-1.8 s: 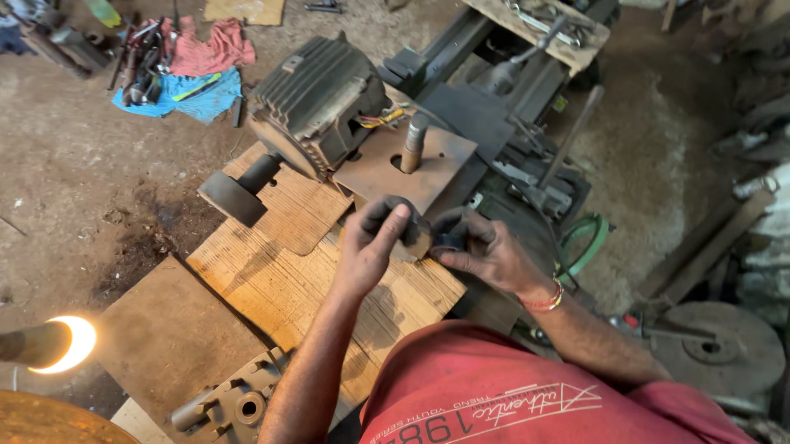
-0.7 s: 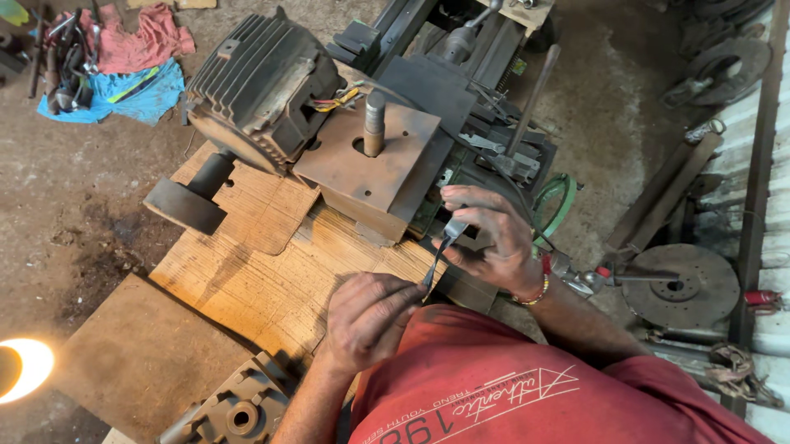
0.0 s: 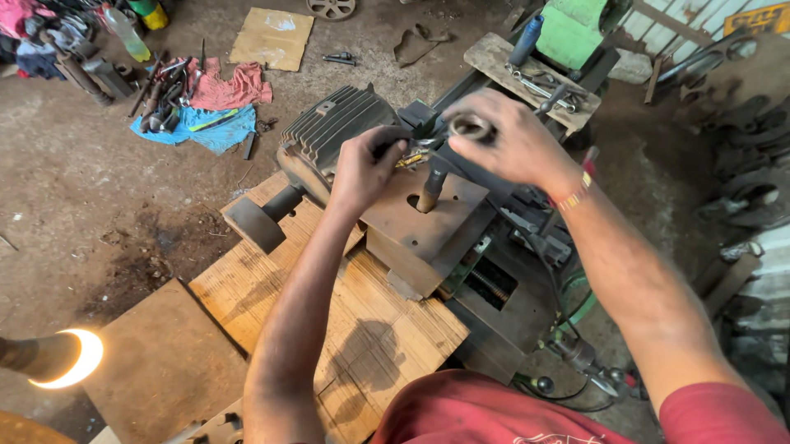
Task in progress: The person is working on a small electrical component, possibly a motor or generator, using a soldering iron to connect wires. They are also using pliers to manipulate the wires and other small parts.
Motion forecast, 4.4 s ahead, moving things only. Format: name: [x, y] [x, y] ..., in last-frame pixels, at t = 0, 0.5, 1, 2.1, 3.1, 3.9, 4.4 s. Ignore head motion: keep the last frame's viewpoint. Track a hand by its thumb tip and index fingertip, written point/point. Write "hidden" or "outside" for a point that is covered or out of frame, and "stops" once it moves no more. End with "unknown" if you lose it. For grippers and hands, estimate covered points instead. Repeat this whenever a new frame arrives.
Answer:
roll of black electrical tape: [469, 127] [425, 133] [420, 128] [421, 128] [427, 127] [433, 129] [425, 132]
black power cable: [525, 241] [501, 189] [494, 180] [487, 191] [477, 175] [471, 176] [475, 185]
left hand: [404, 149]/[403, 136] [413, 161]/[411, 148] [400, 153]/[397, 145] [411, 156]/[409, 145] [412, 148]/[407, 141] [410, 148]/[403, 140] [400, 151]/[398, 155]
right hand: [453, 143]/[452, 118] [424, 141]/[430, 138] [418, 150]/[423, 139] [426, 145]/[429, 137] [427, 146]/[432, 136] [437, 151]/[442, 136] [428, 157]/[431, 140]

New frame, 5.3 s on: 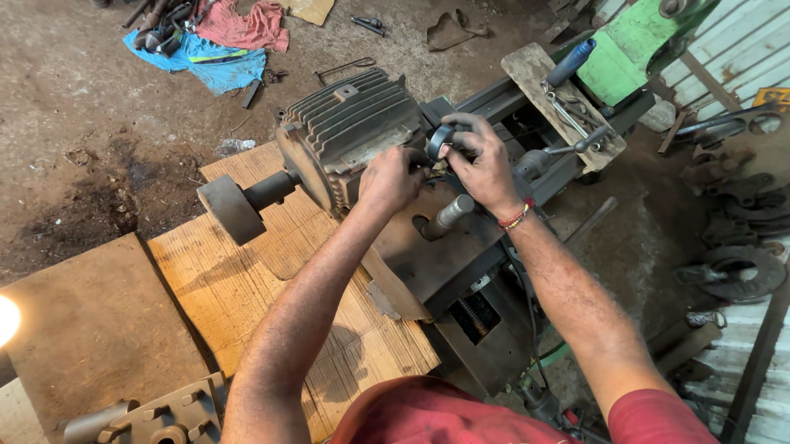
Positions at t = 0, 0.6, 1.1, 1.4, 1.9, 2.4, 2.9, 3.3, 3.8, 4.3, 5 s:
roll of black electrical tape: [441, 141] [447, 141] [447, 134] [450, 139] [450, 137] [461, 139] [462, 139] [465, 134] [465, 138] [459, 143] [456, 145]
black power cable: [516, 253] [523, 258] [513, 253] [482, 207] [474, 206] [477, 208] [475, 203] [470, 200] [467, 195] [474, 198] [472, 204]
left hand: [425, 172]/[425, 161] [424, 181]/[427, 169] [414, 181]/[422, 166] [420, 178]/[427, 160] [422, 161]/[420, 151] [423, 170]/[422, 149] [423, 173]/[429, 154] [440, 166]/[432, 158] [439, 170]/[434, 150] [431, 170]/[433, 157] [431, 168]/[422, 159]
right hand: [443, 149]/[444, 139] [446, 150]/[448, 138] [450, 147]/[449, 136] [446, 147]/[454, 141] [443, 176]/[448, 142] [444, 174]/[446, 143] [452, 152]/[459, 141] [454, 147]/[463, 137] [451, 152]/[461, 141] [453, 150]/[468, 144] [450, 149]/[459, 134]

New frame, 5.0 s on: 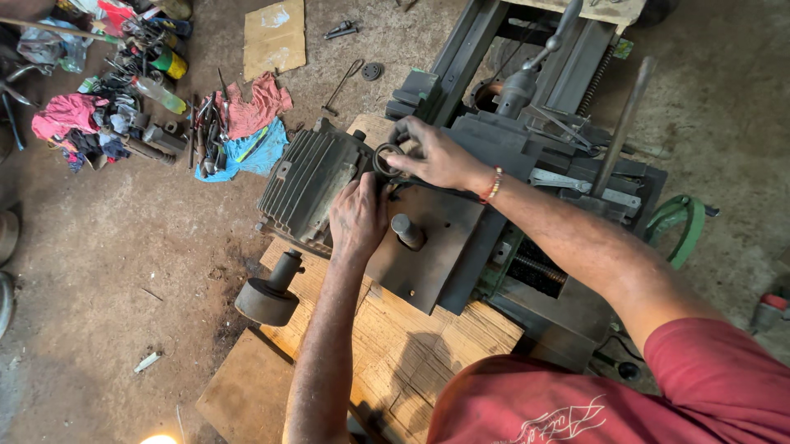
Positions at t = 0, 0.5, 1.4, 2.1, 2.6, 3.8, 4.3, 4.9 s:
roll of black electrical tape: [388, 160] [360, 165] stops
black power cable: [444, 191] [472, 204] [399, 59] [450, 87] [540, 223] [299, 170] [360, 119] [448, 78]
left hand: [388, 186]/[377, 184] [384, 182]/[373, 179] [357, 177]/[349, 176] [337, 176]/[330, 169] [329, 176]/[328, 169] [323, 185]/[319, 182] [342, 171]/[336, 166] [339, 178]/[335, 173]
right hand: [390, 164]/[394, 142] [514, 229]/[520, 207] [488, 25]/[508, 26] [551, 73]/[561, 51] [726, 292]/[750, 293] [391, 35]/[393, 29] [432, 106]/[425, 94] [353, 147]/[335, 139]

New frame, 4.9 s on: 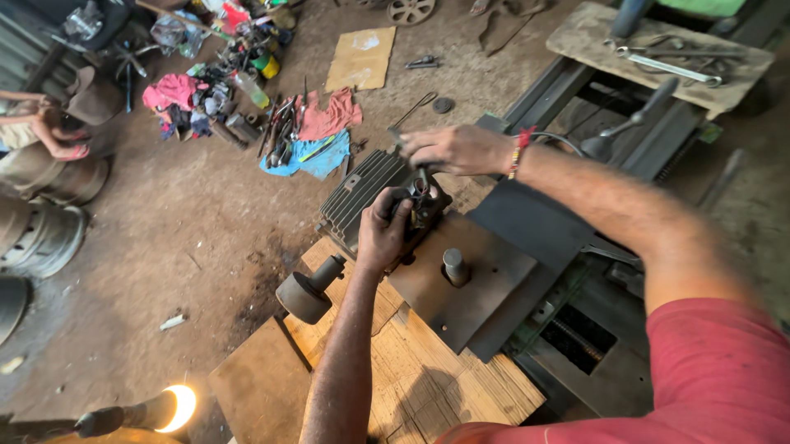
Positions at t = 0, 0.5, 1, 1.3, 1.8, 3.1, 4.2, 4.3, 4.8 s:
roll of black electrical tape: [422, 189] [422, 189] [423, 176] [420, 172] [418, 178] [427, 187] [425, 181] [432, 184] [431, 188]
black power cable: [543, 138] [537, 158] [554, 147] [554, 152] [555, 145] [555, 150] [560, 139] [566, 138] [576, 131]
right hand: [430, 176]/[416, 164] [460, 198]/[454, 187] [422, 177]/[413, 163] [426, 171]/[410, 158] [425, 163]/[400, 163] [436, 196]/[429, 182] [426, 191]/[416, 165] [427, 185]/[418, 164] [441, 204]/[454, 167]

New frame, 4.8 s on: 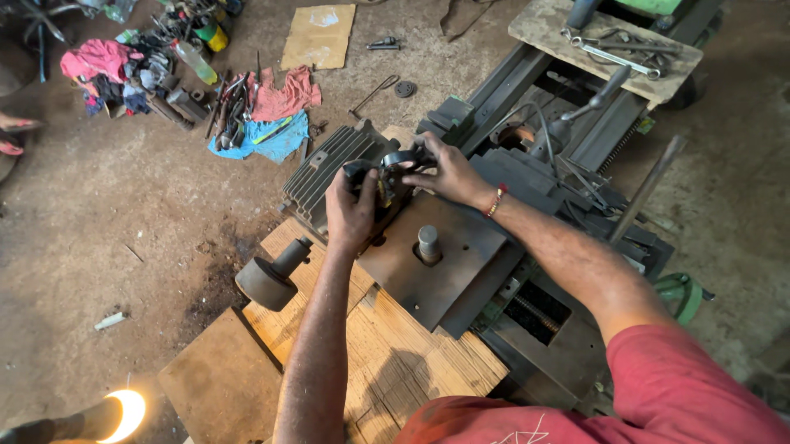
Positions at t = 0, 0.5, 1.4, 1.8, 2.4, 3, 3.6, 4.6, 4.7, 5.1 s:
roll of black electrical tape: [395, 162] [385, 181] [385, 181] [385, 181] [383, 190] [390, 195] [387, 191] [389, 181] [388, 168] [371, 165]
black power cable: [533, 105] [524, 118] [501, 102] [513, 98] [510, 107] [515, 107] [513, 104] [510, 101] [511, 99] [517, 100]
right hand: [405, 182]/[417, 144] [421, 166]/[416, 146] [412, 172]/[437, 179] [418, 170]/[406, 156] [388, 188]/[404, 169] [397, 182]/[399, 169] [407, 184]/[401, 178] [397, 195]/[393, 177] [397, 184]/[392, 162] [390, 162]/[382, 155]

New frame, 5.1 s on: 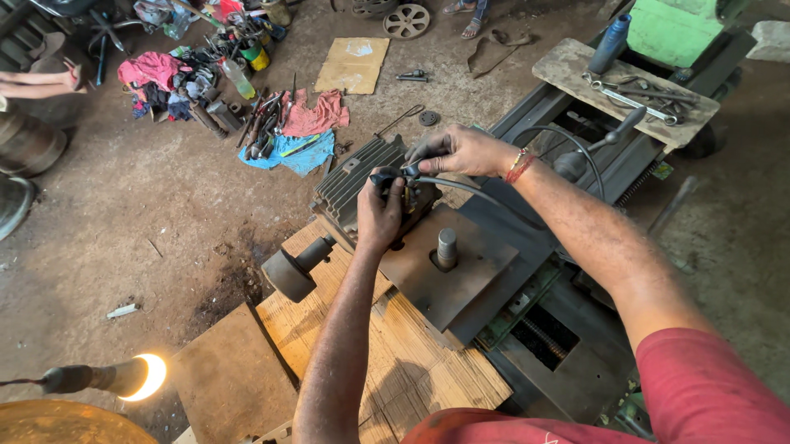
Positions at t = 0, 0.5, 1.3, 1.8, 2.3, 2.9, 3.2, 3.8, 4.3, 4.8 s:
roll of black electrical tape: [413, 165] [422, 160] [415, 158] [419, 160] [421, 173] [419, 187] [417, 187] [453, 188] [469, 263] [479, 306]
black power cable: [552, 128] [544, 132] [532, 144] [532, 147] [530, 144] [519, 158] [514, 150] [527, 146] stops
left hand: [400, 179]/[396, 177] [402, 179]/[398, 176] [418, 184]/[404, 177] [408, 185]/[405, 189] [404, 214]/[399, 216] [416, 211]/[405, 206] [408, 211]/[400, 211] [399, 227]/[400, 221] [416, 289]/[401, 297] [408, 355]/[410, 344]
right hand: [423, 173]/[415, 166] [419, 175]/[424, 158] [418, 179]/[424, 164] [421, 178]/[421, 158] [422, 193]/[424, 171] [413, 206]/[425, 179] [419, 211]/[428, 189] [453, 213]/[458, 185] [457, 291]/[467, 273] [468, 324]/[479, 312]

